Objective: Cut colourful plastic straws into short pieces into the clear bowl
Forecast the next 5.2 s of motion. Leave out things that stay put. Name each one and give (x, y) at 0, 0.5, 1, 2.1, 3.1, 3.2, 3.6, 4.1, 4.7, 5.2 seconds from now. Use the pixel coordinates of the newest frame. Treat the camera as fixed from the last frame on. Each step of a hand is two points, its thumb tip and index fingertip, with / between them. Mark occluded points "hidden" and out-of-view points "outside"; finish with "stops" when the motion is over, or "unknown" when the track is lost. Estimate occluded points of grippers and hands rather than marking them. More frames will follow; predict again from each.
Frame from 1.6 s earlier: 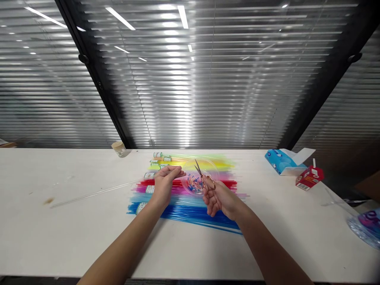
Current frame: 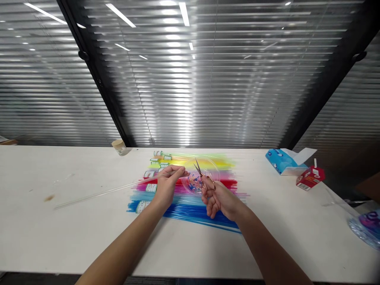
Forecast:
right hand: (202, 175)/(203, 194) (201, 175)/(203, 193) (202, 175)/(203, 194) (199, 176)/(202, 197) (196, 179)/(200, 199) (197, 178)/(200, 198) (194, 182)/(200, 198) (195, 180)/(197, 199) (192, 183)/(197, 200) (195, 180)/(199, 194)

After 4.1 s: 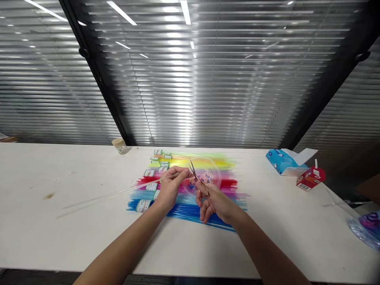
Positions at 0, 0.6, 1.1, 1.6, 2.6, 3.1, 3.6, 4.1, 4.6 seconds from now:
rose-gold metal scissors: (198, 180) (197, 180) (202, 175) (204, 176) (217, 169) (198, 178) stops
bunch of clear plastic straws: (128, 190) (129, 190) (131, 187) (141, 184) (130, 179) (121, 196) (126, 196) stops
left hand: (190, 170)/(188, 172) (191, 170)/(189, 172) (190, 170)/(188, 172) (197, 182)/(196, 184) (182, 167)/(181, 182) (178, 166)/(180, 179) (183, 169)/(184, 181) (184, 168)/(184, 180) (181, 166)/(183, 178)
right hand: (195, 179)/(197, 198) (193, 182)/(198, 200) (195, 179)/(199, 194) (195, 183)/(198, 181) (205, 170)/(206, 177) (198, 178)/(196, 198) (197, 178)/(198, 197) (199, 177)/(202, 197) (196, 179)/(200, 197)

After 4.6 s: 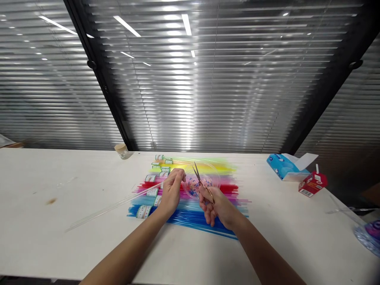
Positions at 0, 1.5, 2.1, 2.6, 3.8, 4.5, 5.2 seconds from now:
rose-gold metal scissors: (200, 183) (196, 186) (196, 185) (195, 187) (203, 183) (208, 180) (198, 185)
bunch of clear plastic straws: (129, 200) (130, 205) (129, 205) (129, 205) (121, 186) (143, 173) (127, 191)
left hand: (182, 171)/(183, 183) (187, 175)/(190, 188) (184, 174)/(187, 186) (186, 174)/(189, 187) (195, 183)/(200, 199) (184, 175)/(180, 190) (171, 168)/(171, 184)
right hand: (197, 184)/(200, 203) (193, 188)/(198, 208) (191, 191)/(199, 208) (189, 193)/(197, 210) (194, 190)/(197, 192) (199, 184)/(202, 192) (194, 186)/(194, 205)

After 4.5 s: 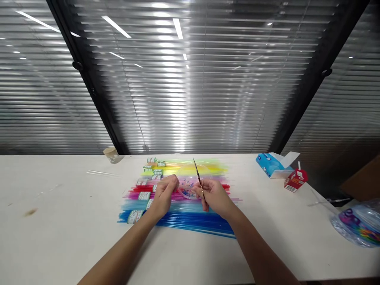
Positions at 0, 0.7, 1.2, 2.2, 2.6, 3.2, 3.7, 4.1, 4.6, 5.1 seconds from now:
rose-gold metal scissors: (200, 181) (190, 187) (189, 187) (186, 192) stops
bunch of clear plastic straws: (134, 177) (118, 196) (124, 197) (126, 190) (129, 185) (131, 186) (132, 185) (136, 184) stops
left hand: (177, 178)/(173, 192) (163, 171)/(164, 187) (169, 174)/(169, 190) (168, 171)/(166, 188) (174, 173)/(170, 189) (176, 175)/(172, 189) (176, 173)/(171, 189) (179, 176)/(173, 191) stops
right hand: (191, 186)/(195, 193) (186, 188)/(187, 207) (185, 188)/(187, 206) (183, 193)/(180, 213) (183, 190)/(182, 210) (182, 191)/(182, 210) (183, 192)/(180, 212) (181, 191)/(180, 212) (181, 193)/(181, 211) (180, 196)/(182, 215)

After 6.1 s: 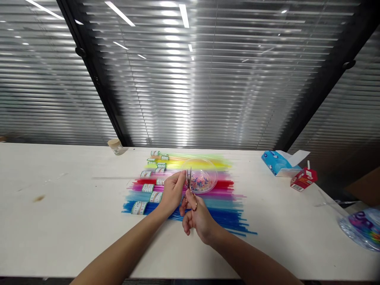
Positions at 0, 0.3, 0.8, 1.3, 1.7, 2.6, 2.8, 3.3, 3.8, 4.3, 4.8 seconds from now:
rose-gold metal scissors: (189, 188) (189, 189) (187, 189) (202, 182) (201, 182) (195, 186) (191, 188) stops
bunch of clear plastic straws: (141, 177) (142, 176) (141, 175) (151, 161) (165, 163) (142, 168) (144, 170) (149, 170) (150, 171) (154, 172) (156, 172)
left hand: (185, 171)/(180, 186) (186, 171)/(180, 185) (185, 170)/(179, 185) (194, 176)/(188, 192) (196, 180)/(193, 196) (173, 164)/(172, 179) (176, 165)/(175, 181) (182, 168)/(178, 183) (182, 168)/(178, 182) (183, 168)/(179, 181) (185, 170)/(183, 183)
right hand: (187, 188)/(184, 207) (187, 187)/(185, 206) (181, 192)/(184, 210) (193, 185)/(190, 197) (191, 185)/(190, 197) (195, 186)/(183, 198) (188, 189)/(180, 202) (190, 184)/(185, 200) (190, 184)/(185, 202) (187, 188)/(186, 205) (187, 186)/(187, 203)

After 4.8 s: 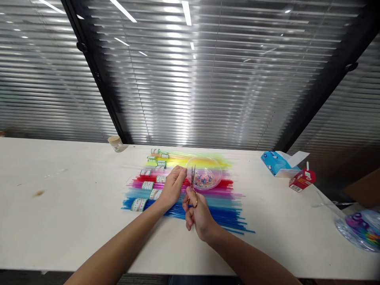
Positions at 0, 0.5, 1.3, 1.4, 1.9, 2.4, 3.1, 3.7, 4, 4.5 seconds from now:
rose-gold metal scissors: (192, 186) (192, 187) (190, 187) (190, 187) (207, 178) (203, 182) (234, 160) (232, 161) (232, 161) (236, 160)
bunch of clear plastic straws: (156, 169) (155, 170) (157, 171) (157, 171) (156, 173) (163, 168) (205, 146) (205, 146) (206, 144) (210, 142)
left hand: (185, 168)/(183, 181) (184, 167)/(180, 180) (188, 169)/(184, 183) (187, 169)/(184, 182) (189, 175)/(188, 192) (191, 179)/(191, 192) (163, 175)/(164, 178) (162, 183)/(172, 186) (162, 184)/(172, 186) (165, 182)/(170, 185)
right hand: (187, 184)/(186, 201) (186, 186)/(184, 202) (186, 188)/(184, 203) (184, 189)/(184, 203) (196, 180)/(196, 190) (189, 187)/(191, 189) (221, 162)/(222, 163) (220, 162)/(222, 164) (221, 161)/(223, 163) (224, 160)/(225, 163)

